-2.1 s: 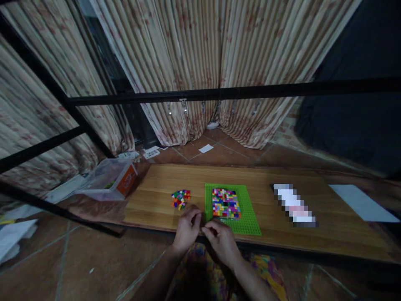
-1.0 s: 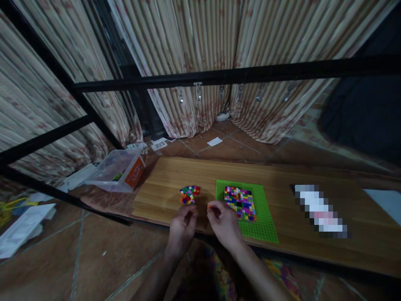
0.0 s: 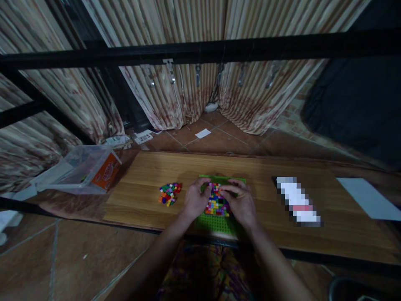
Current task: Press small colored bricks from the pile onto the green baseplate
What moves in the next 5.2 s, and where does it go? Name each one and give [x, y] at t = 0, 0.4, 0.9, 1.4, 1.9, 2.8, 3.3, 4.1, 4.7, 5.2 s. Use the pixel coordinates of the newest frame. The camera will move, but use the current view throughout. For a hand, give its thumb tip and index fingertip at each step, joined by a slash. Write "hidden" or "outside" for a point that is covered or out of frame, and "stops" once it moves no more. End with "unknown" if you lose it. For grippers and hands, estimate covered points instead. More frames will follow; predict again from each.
left hand: [210, 186]/[213, 181] [216, 187]/[218, 181] [218, 188]/[221, 184] [218, 189]/[220, 185] [218, 187]/[221, 184] [215, 185]/[220, 184] [211, 183]/[218, 181] [210, 182]/[214, 176] [166, 210]/[166, 205] [175, 204]/[177, 202]
right hand: [222, 190]/[220, 188] [220, 190]/[220, 186] [220, 190]/[219, 183] [220, 191]/[219, 183] [223, 186]/[220, 184] [220, 185]/[219, 186] [218, 185]/[218, 187] [215, 184]/[216, 187] [225, 184]/[221, 184] [226, 183]/[221, 183]

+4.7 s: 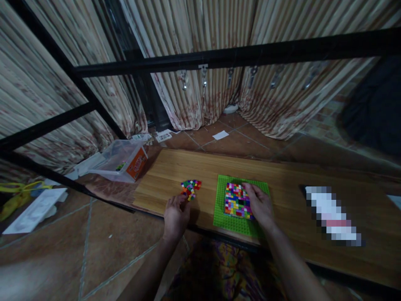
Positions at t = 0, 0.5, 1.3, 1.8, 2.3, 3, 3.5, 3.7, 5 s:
left hand: [187, 203]/[187, 199] [196, 199]/[197, 197] [234, 189]/[235, 192] [232, 191]/[234, 187] [230, 185]/[225, 175] [232, 187]/[234, 181] [234, 188]/[235, 183] [234, 188]/[235, 183] [195, 197]/[197, 196]

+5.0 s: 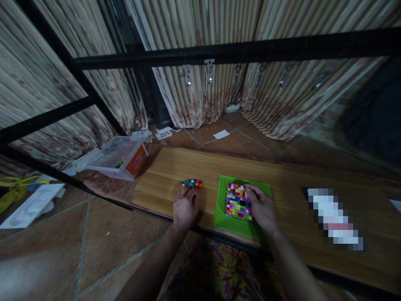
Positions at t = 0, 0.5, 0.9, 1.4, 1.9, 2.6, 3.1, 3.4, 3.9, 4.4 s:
left hand: [196, 196]/[198, 195] [235, 191]/[238, 190] [234, 191]/[237, 187] [230, 185]/[232, 180] [233, 188]/[236, 182] [234, 188]/[237, 183] [203, 193]/[206, 186] [193, 202]/[191, 198] [195, 199]/[198, 198] [228, 190]/[232, 189]

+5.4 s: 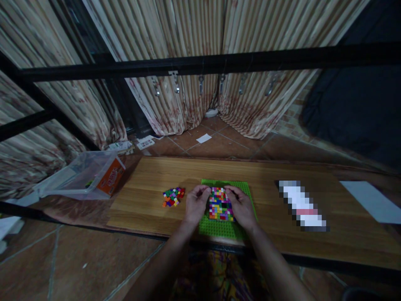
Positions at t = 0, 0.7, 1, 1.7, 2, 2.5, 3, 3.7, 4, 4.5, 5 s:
left hand: [210, 190]/[211, 191] [211, 194]/[213, 189] [211, 193]/[213, 189] [198, 195]/[200, 190] [159, 200]/[163, 195] [163, 200]/[170, 195] [168, 200]/[171, 195] [198, 198]/[203, 194] [206, 197]/[214, 190] [208, 196]/[213, 190] [208, 194]/[211, 189]

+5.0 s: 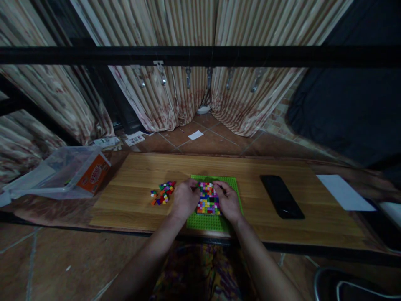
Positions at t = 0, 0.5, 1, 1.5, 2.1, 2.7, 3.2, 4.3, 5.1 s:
left hand: [197, 190]/[200, 185] [203, 189]/[201, 185] [198, 183]/[200, 187] [199, 187]/[202, 186] [189, 192]/[194, 192] [160, 210]/[161, 202] [158, 205]/[163, 199] [198, 194]/[202, 191] [200, 194]/[204, 190]

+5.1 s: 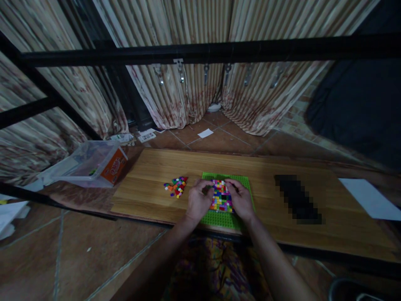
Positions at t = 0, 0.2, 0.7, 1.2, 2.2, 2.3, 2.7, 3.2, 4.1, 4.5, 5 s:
left hand: [211, 190]/[215, 186] [211, 189]/[214, 184] [212, 186]/[212, 181] [211, 186]/[212, 181] [171, 198]/[174, 197] [174, 197]/[177, 196] [207, 192]/[212, 190] [216, 190]/[217, 189] [216, 188]/[217, 189] [216, 189]/[218, 189] [211, 191]/[213, 179]

